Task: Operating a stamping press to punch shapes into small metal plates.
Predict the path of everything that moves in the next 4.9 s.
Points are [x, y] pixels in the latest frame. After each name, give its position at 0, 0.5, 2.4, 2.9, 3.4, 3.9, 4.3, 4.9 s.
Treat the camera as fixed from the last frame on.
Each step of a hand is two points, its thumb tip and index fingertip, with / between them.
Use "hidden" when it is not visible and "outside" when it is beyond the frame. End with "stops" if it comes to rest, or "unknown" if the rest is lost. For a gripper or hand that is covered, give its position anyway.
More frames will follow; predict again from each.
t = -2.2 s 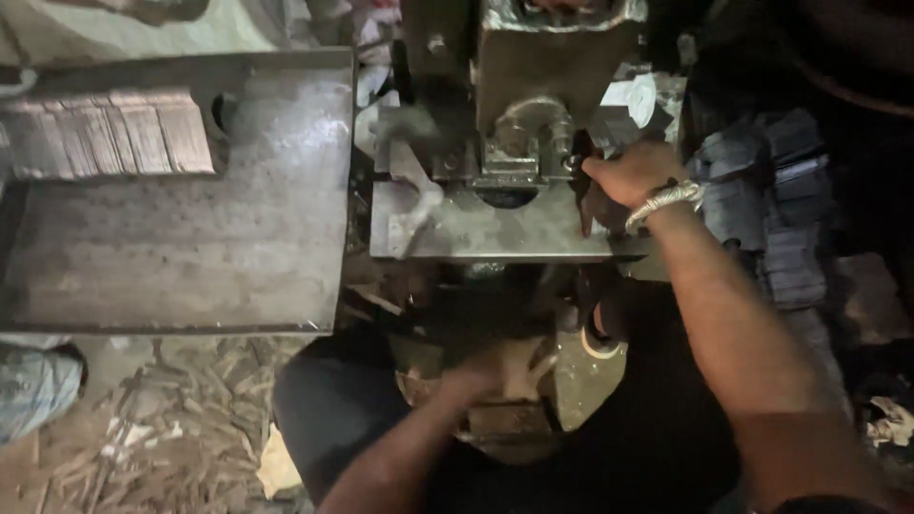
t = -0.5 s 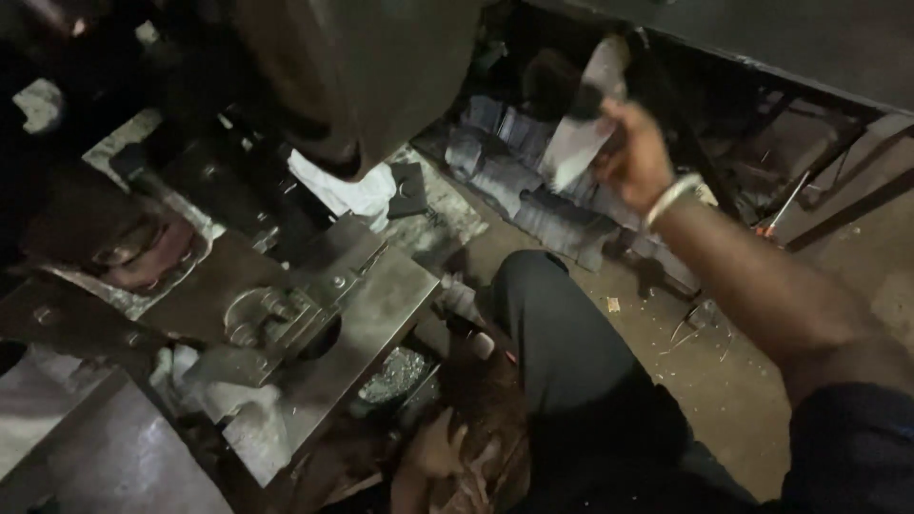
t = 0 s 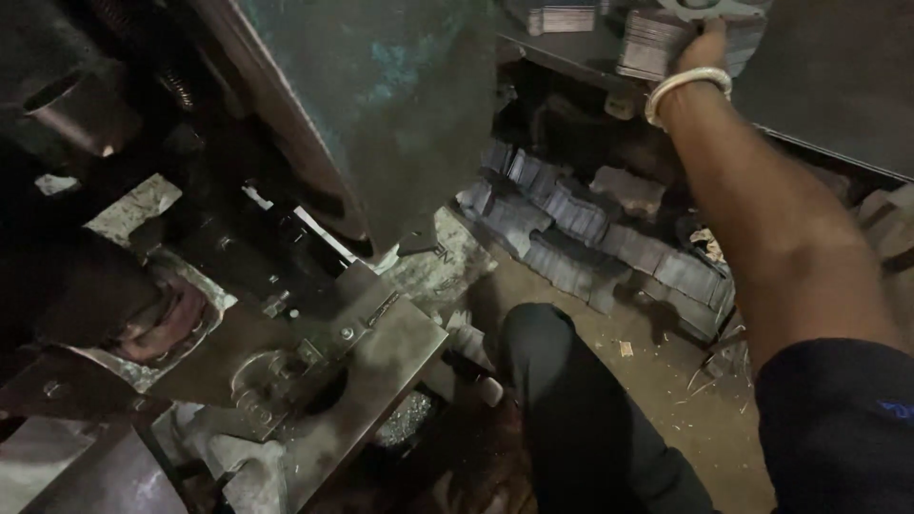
right hand: [719, 14]/[705, 62] [674, 26]/[693, 37] unknown

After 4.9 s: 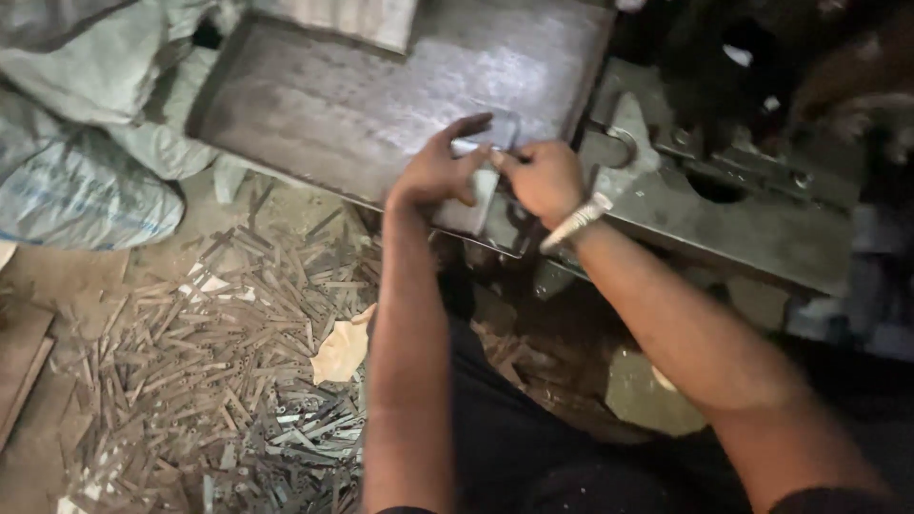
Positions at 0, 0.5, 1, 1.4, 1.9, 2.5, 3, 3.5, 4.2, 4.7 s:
small stack of notched metal blanks: [481, 164] [605, 132] [629, 124] [623, 126] [595, 141] [558, 163] [652, 158] stops
left hand: [492, 150]/[487, 118] [653, 145]/[646, 96] [673, 146]/[676, 99] [639, 157]/[619, 129] unknown
right hand: [493, 156]/[509, 168] [647, 158]/[631, 161] [669, 161]/[656, 166] [729, 222]/[730, 217] [723, 272]/[721, 274] [704, 314]/[694, 302] [744, 277]/[749, 261] [829, 255]/[836, 245] [782, 228]/[779, 214] [752, 256]/[752, 229]

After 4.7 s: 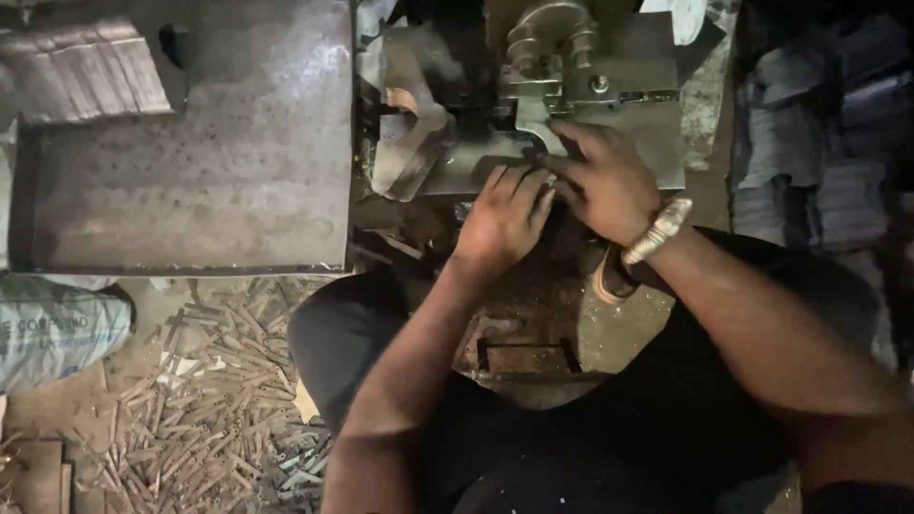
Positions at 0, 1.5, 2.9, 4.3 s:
notched metal plate: [547, 137] [646, 148] [656, 122] hidden
notched metal plate: hidden [554, 142] [556, 185] [659, 126]
left hand: [549, 203]/[542, 167] [550, 199]/[550, 168] [443, 160]/[431, 129] [556, 194]/[557, 160]
right hand: [561, 189]/[545, 163] [656, 139]/[661, 139] [562, 174]/[552, 185] [670, 100]/[677, 94]

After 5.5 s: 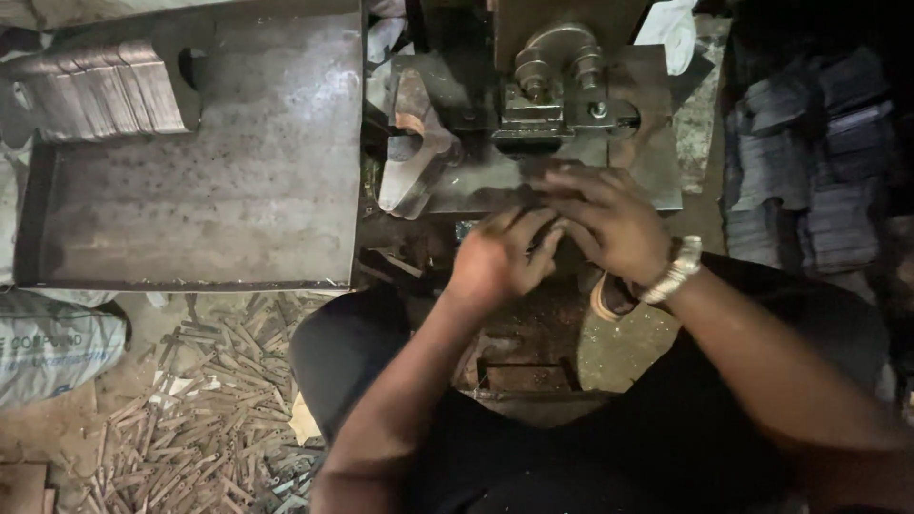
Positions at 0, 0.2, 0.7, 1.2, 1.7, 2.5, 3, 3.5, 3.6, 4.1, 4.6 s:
notched metal plate: [551, 183] [558, 201] [546, 178] [553, 184] [682, 146] [641, 133] [652, 125] stops
notched metal plate: hidden hidden hidden [511, 174] [568, 174] [554, 160] [548, 156] [550, 200] [551, 187] [548, 175] [597, 199]
notched metal plate: hidden hidden hidden hidden hidden hidden hidden hidden hidden [438, 125] [555, 171]
left hand: [551, 233]/[541, 205] [458, 187]/[442, 152] [417, 184]/[415, 148] [501, 223]/[509, 193] [564, 231]/[564, 197] [555, 212]/[552, 179] [554, 212]/[551, 183] [455, 188]/[435, 145] [429, 170]/[414, 139] [438, 184]/[441, 150] [544, 220]/[553, 188]
right hand: [561, 222]/[552, 195] [560, 198]/[556, 203] [551, 155]/[542, 168] [561, 173]/[550, 182] [681, 138]/[686, 135] [642, 112]/[661, 103] [567, 207]/[547, 164] [555, 191]/[550, 202] [558, 161]/[542, 177] [555, 150]/[546, 169] [617, 183]/[614, 179]

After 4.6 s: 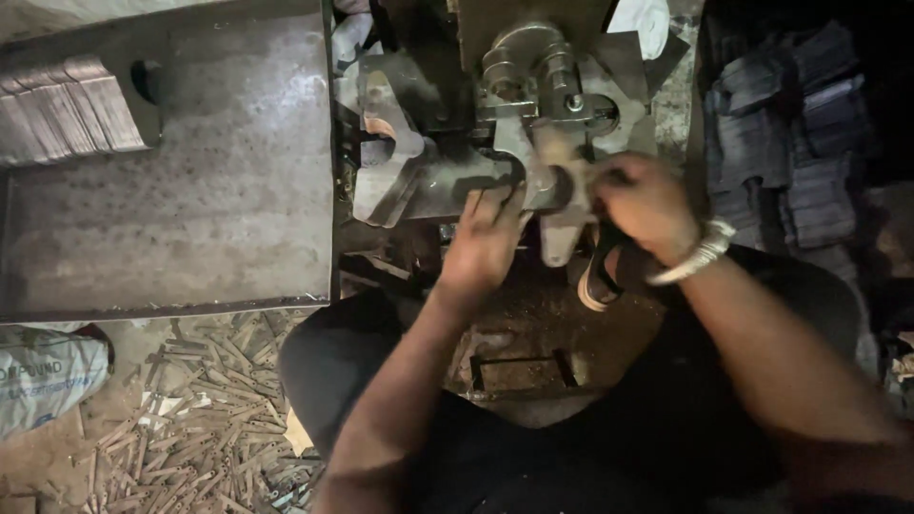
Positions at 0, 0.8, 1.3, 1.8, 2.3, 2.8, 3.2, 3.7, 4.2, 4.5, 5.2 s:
notched metal plate: [574, 193] [627, 116] [627, 116] [627, 116] [627, 116] hidden hidden hidden hidden hidden hidden
notched metal plate: [528, 168] [534, 164] [522, 177] [521, 181] [497, 198] [637, 149] [656, 119] [652, 115] stops
notched metal plate: hidden hidden hidden hidden hidden [537, 161] [521, 177] [533, 182] [549, 187] [539, 175] [572, 188]
left hand: [521, 219]/[527, 186] [534, 211]/[529, 178] [524, 229]/[517, 197] [394, 189]/[380, 155] [426, 210]/[412, 187] [524, 214]/[529, 177] [494, 228]/[500, 208] [539, 220]/[540, 196] [428, 180]/[414, 143] [414, 188]/[403, 149] [532, 223]/[547, 188]
right hand: [593, 176]/[590, 172] [572, 179]/[556, 146] [536, 215]/[522, 190] [527, 152]/[519, 168] [505, 166]/[506, 162] [647, 138]/[653, 134] [616, 104]/[628, 86] [570, 194]/[554, 166] [554, 164]/[545, 177] [549, 147]/[542, 159] [593, 169]/[583, 168]

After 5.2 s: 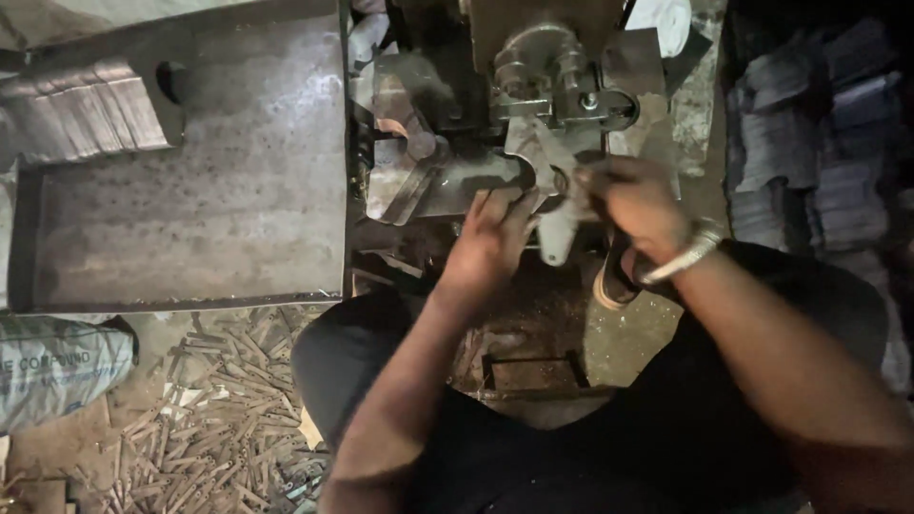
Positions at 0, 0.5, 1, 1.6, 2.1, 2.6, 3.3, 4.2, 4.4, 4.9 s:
notched metal plate: [568, 193] [639, 123] [640, 112] [640, 112] [640, 112] [640, 112] hidden hidden hidden hidden
notched metal plate: [531, 160] [546, 159] [532, 149] [541, 191] [551, 175] [564, 196] [639, 119] stops
notched metal plate: hidden hidden hidden hidden hidden [529, 177] [543, 156] [538, 195] [531, 177] [533, 171]
left hand: [525, 228]/[538, 193] [545, 213]/[540, 177] [543, 215]/[539, 185] [412, 182]/[386, 147] [403, 204]/[390, 163] [515, 235]/[520, 205] [547, 211]/[542, 179] [424, 178]/[411, 153] [410, 190]/[397, 152] [438, 197]/[437, 162]
right hand: [589, 174]/[580, 173] [647, 100]/[659, 91] [556, 208]/[536, 161] [546, 185]/[538, 196] [543, 164]/[545, 156] [578, 167]/[578, 169] [645, 92]/[668, 85] [542, 186]/[536, 200] [544, 150]/[534, 172] [542, 147]/[531, 161]

